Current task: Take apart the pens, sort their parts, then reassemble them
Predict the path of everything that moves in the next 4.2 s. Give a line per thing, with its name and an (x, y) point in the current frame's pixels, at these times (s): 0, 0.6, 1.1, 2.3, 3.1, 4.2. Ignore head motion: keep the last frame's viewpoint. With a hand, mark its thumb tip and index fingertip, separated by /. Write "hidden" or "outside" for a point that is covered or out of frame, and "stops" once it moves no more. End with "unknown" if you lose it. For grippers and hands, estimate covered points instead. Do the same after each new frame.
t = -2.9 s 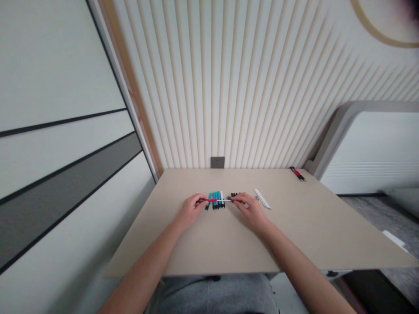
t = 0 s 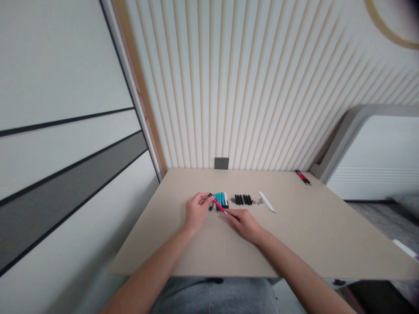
red pen barrel: (219, 205) (225, 202) (231, 207) (225, 202) (221, 202) (220, 206)
left hand: (213, 197)/(211, 196) (218, 203)/(216, 202) (225, 212)/(227, 213) (219, 206)/(220, 204) (215, 205)/(217, 203) (214, 209)/(216, 207)
right hand: (227, 217)/(220, 216) (237, 204)/(234, 204) (239, 199)/(234, 203) (236, 201)/(232, 201) (238, 206)/(236, 195) (236, 208)/(233, 210)

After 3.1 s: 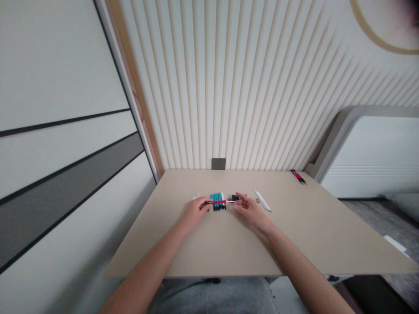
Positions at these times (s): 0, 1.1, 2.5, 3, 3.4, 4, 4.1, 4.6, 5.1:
black pen grip section: hidden hidden hidden hidden (234, 200) (235, 200) (235, 199) (244, 195) (237, 198)
right hand: (234, 206)/(233, 195) (233, 209)/(230, 211) (232, 208)/(230, 212) (232, 207)/(231, 199) (237, 203)/(235, 196) (234, 203)/(232, 199) (235, 201)/(232, 198) (246, 197)/(242, 194) (242, 201)/(238, 198)

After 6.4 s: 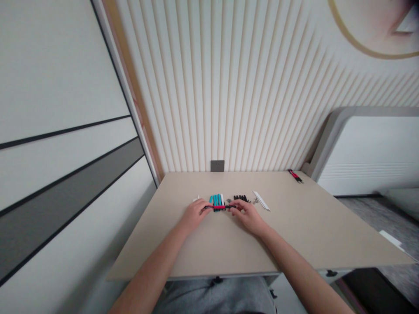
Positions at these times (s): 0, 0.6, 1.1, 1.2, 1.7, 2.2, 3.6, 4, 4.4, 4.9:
right hand: (231, 209)/(229, 207) (233, 208)/(232, 205) (233, 208)/(232, 205) (233, 208)/(232, 209) (232, 210)/(231, 208) (232, 209)/(230, 208) (256, 197)/(253, 197) (252, 200)/(250, 201) (240, 201)/(238, 201) (243, 200)/(237, 199)

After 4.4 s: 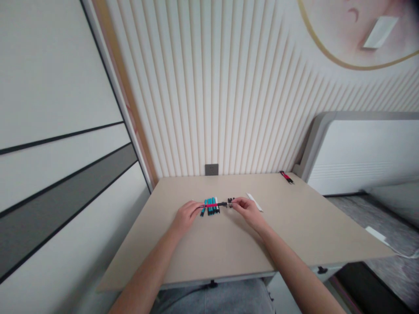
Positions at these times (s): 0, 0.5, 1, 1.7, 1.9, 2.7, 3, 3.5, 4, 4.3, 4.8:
right hand: (234, 204)/(232, 204) (237, 203)/(231, 202) (229, 213)/(226, 213) (234, 203)/(229, 199) (237, 202)/(233, 197) (230, 209)/(229, 211) (232, 206)/(231, 218) (231, 210)/(229, 212) (230, 210)/(229, 207) (232, 208)/(233, 218) (230, 213)/(233, 222)

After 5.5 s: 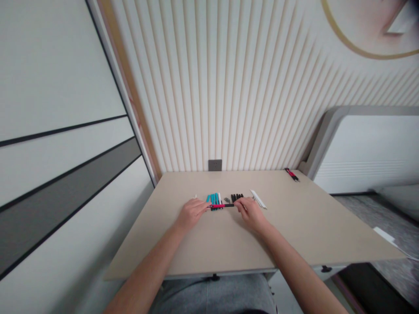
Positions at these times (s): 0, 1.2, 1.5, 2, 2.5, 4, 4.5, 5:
red pen barrel: (218, 206) (218, 205) (219, 206) (219, 204) (218, 205) (285, 170) stops
black pen grip section: (230, 205) (229, 205) (230, 205) (230, 203) (230, 204) (289, 174) stops
left hand: (209, 209)/(213, 205) (210, 208)/(202, 213) stops
right hand: (236, 203)/(235, 208) (232, 207)/(230, 208) (232, 207)/(231, 209) (231, 206)/(229, 206) (231, 206)/(229, 205) (288, 175)/(291, 180) (291, 178)/(291, 182) (293, 179)/(293, 183)

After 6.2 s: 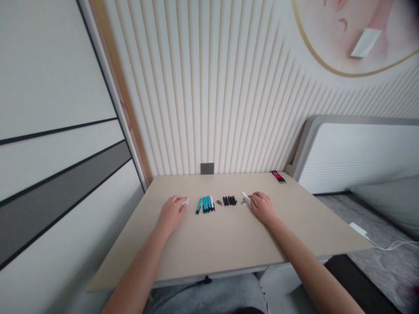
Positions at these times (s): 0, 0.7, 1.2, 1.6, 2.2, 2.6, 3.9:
left hand: (185, 204)/(188, 199) (198, 215)/(201, 211) (198, 216)/(202, 212) (198, 213)/(199, 212) (199, 215)/(198, 215) (195, 213)/(199, 209) (202, 212)/(205, 209)
right hand: (252, 201)/(249, 198) (253, 202)/(249, 199) (253, 202)/(250, 199) (253, 201)/(250, 200) (253, 201)/(250, 200) (253, 202)/(250, 200) (210, 208)/(208, 202)

